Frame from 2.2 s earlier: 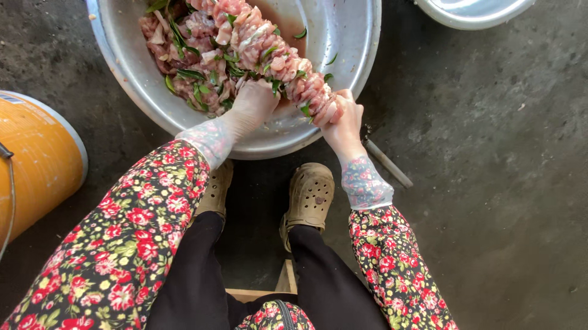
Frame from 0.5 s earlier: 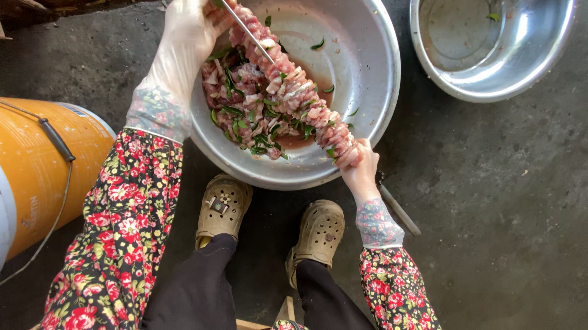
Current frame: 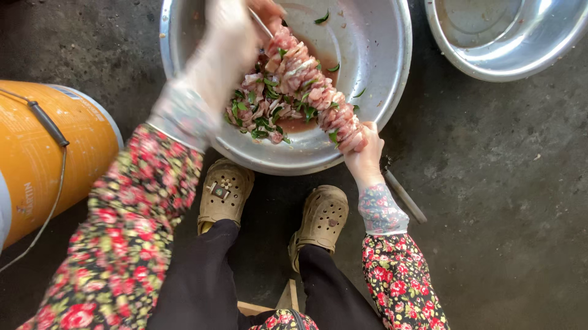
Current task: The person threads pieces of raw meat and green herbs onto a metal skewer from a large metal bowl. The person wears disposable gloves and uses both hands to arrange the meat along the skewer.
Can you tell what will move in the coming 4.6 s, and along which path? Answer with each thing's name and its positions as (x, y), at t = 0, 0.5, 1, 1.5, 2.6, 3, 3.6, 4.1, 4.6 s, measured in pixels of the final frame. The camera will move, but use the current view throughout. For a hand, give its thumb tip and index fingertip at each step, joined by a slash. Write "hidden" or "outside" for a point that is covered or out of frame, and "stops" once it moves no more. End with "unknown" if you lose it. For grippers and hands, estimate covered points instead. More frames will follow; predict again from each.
metal skewer loaded with meat: (314, 88) (312, 85) (314, 92) (314, 86) (307, 78) (309, 72) stops
pale meat piece with leaf: hidden hidden hidden hidden (224, 29) outside outside outside outside
left hand: (264, 4)/(280, 9) (277, 104)/(270, 85) (232, 99)/(238, 59) (240, 87)/(241, 82) (220, 18)/(224, 10) outside outside outside outside

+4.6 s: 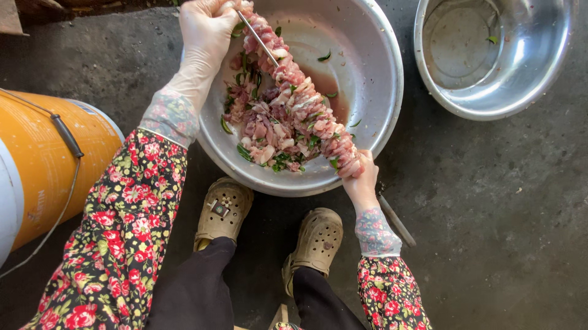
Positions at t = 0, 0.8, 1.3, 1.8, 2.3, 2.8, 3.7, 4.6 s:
metal skewer loaded with meat: (308, 104) (312, 116) (313, 120) (312, 109) (317, 121) (315, 120) (310, 105) (308, 105)
left hand: (233, 8)/(239, 2) (263, 68)/(272, 66) (248, 123)/(249, 117) unknown

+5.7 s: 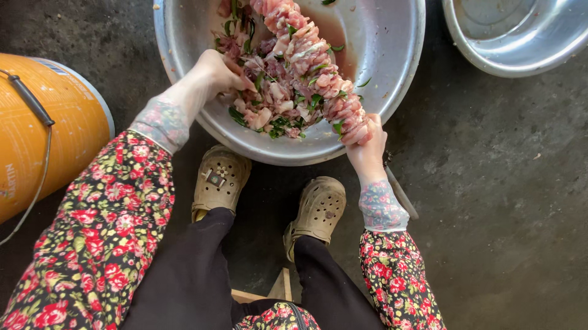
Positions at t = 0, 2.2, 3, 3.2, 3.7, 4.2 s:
metal skewer loaded with meat: (319, 73) (326, 80) (319, 72) (318, 62) stops
pink raw meat chunk: hidden hidden (233, 4) outside outside hidden
left hand: (244, 86)/(242, 81) (257, 26)/(265, 18) (229, 5)/(237, 3) outside outside unknown

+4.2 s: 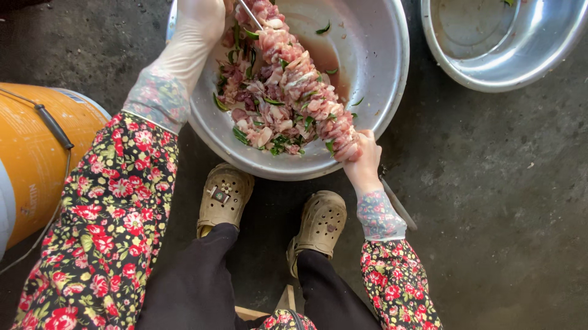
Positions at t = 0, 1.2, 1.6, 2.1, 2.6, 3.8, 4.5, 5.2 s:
metal skewer loaded with meat: (308, 86) (315, 85) (318, 105) (328, 109) (312, 101) (302, 89) stops

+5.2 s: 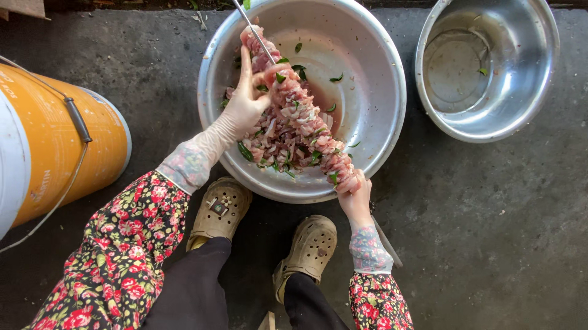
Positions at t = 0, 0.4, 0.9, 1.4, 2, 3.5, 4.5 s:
thin raw meat strip: hidden hidden (256, 87) (254, 51) (255, 33) (246, 44) hidden
left hand: (269, 95)/(257, 52) (259, 92)/(257, 72) (244, 97)/(248, 96) (236, 36)/(243, 38) (248, 10)/(254, 28) (243, 27)/(247, 32) (237, 46)/(242, 47)

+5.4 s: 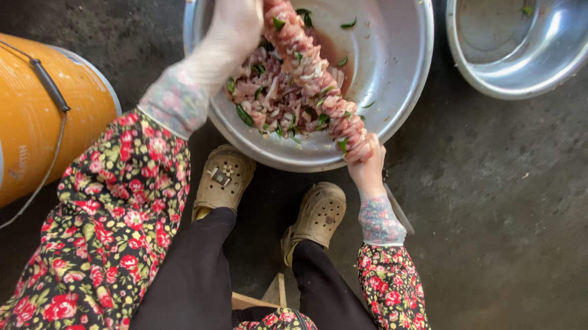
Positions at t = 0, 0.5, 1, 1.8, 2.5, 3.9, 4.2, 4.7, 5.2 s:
pink raw meat slice: hidden hidden (234, 20) outside outside outside hidden hidden hidden
left hand: outside (244, 90)/(246, 87) (234, 9)/(243, 10) outside outside outside (243, 6)/outside (258, 9)/(259, 8) (245, 66)/(246, 61)

